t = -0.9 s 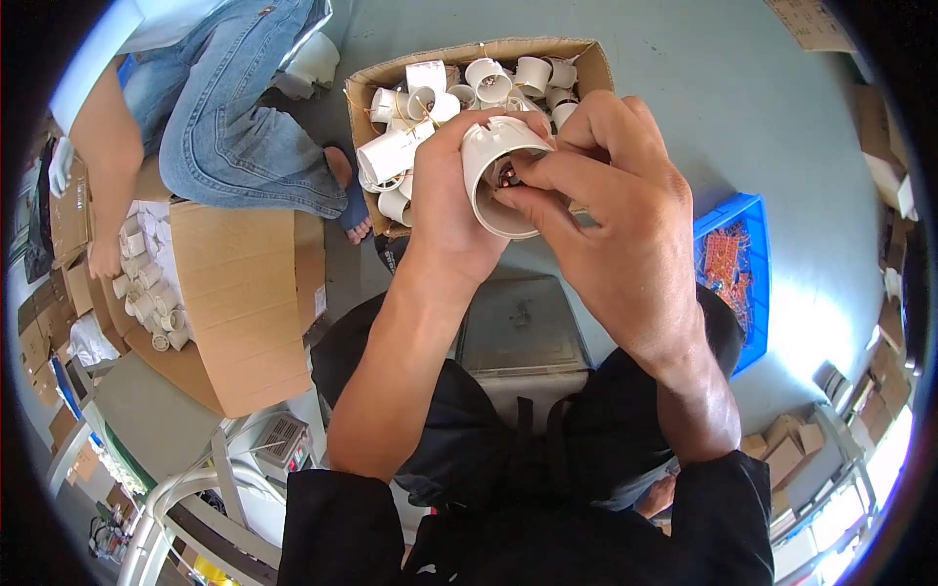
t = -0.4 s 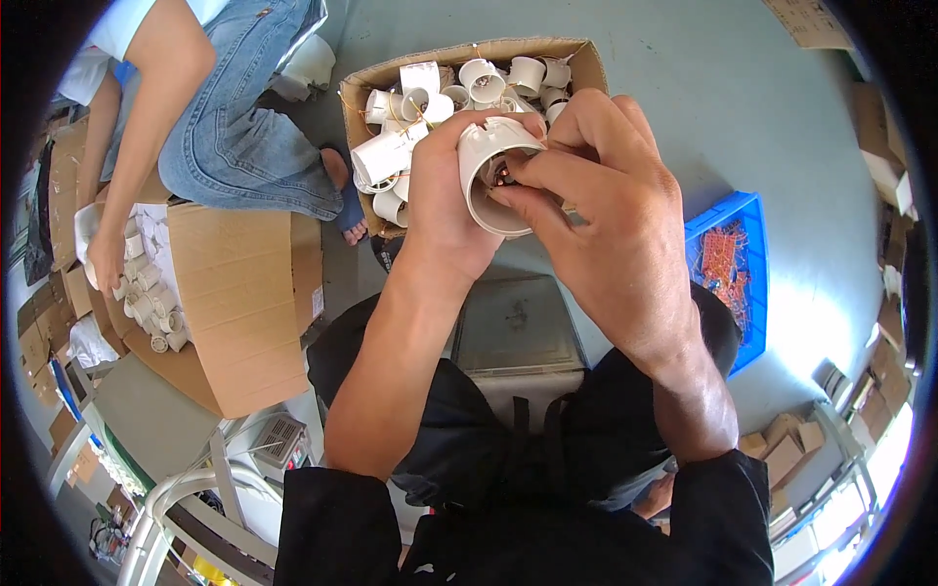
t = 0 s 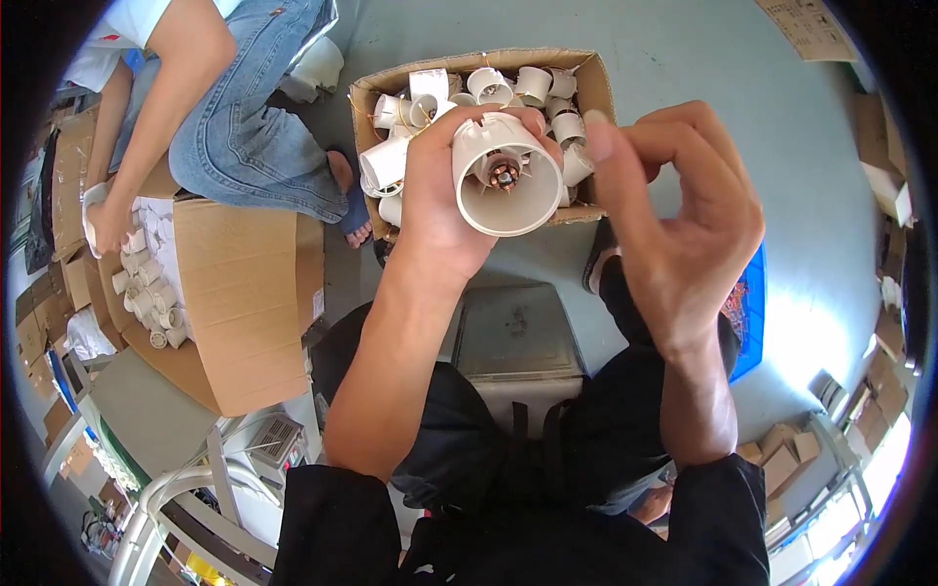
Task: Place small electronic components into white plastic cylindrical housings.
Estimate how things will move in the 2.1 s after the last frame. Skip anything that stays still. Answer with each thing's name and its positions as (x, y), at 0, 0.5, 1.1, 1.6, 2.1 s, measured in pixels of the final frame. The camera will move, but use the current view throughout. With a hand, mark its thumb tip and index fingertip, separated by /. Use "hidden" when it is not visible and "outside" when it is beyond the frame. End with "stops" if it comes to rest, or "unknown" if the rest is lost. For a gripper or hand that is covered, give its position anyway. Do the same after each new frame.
white plastic cylindrical housing: (506, 176) (499, 172) (477, 138) (555, 149) hidden
left hand: (474, 108)/(523, 118) (471, 106)/(521, 117) (437, 117)/(471, 114) (526, 142)/(540, 149) (201, 269)/(214, 262)
right hand: (588, 148)/(606, 155) (604, 127)/(609, 139) (647, 83)/(639, 104) (662, 61)/(640, 78) (604, 46)/(597, 69)

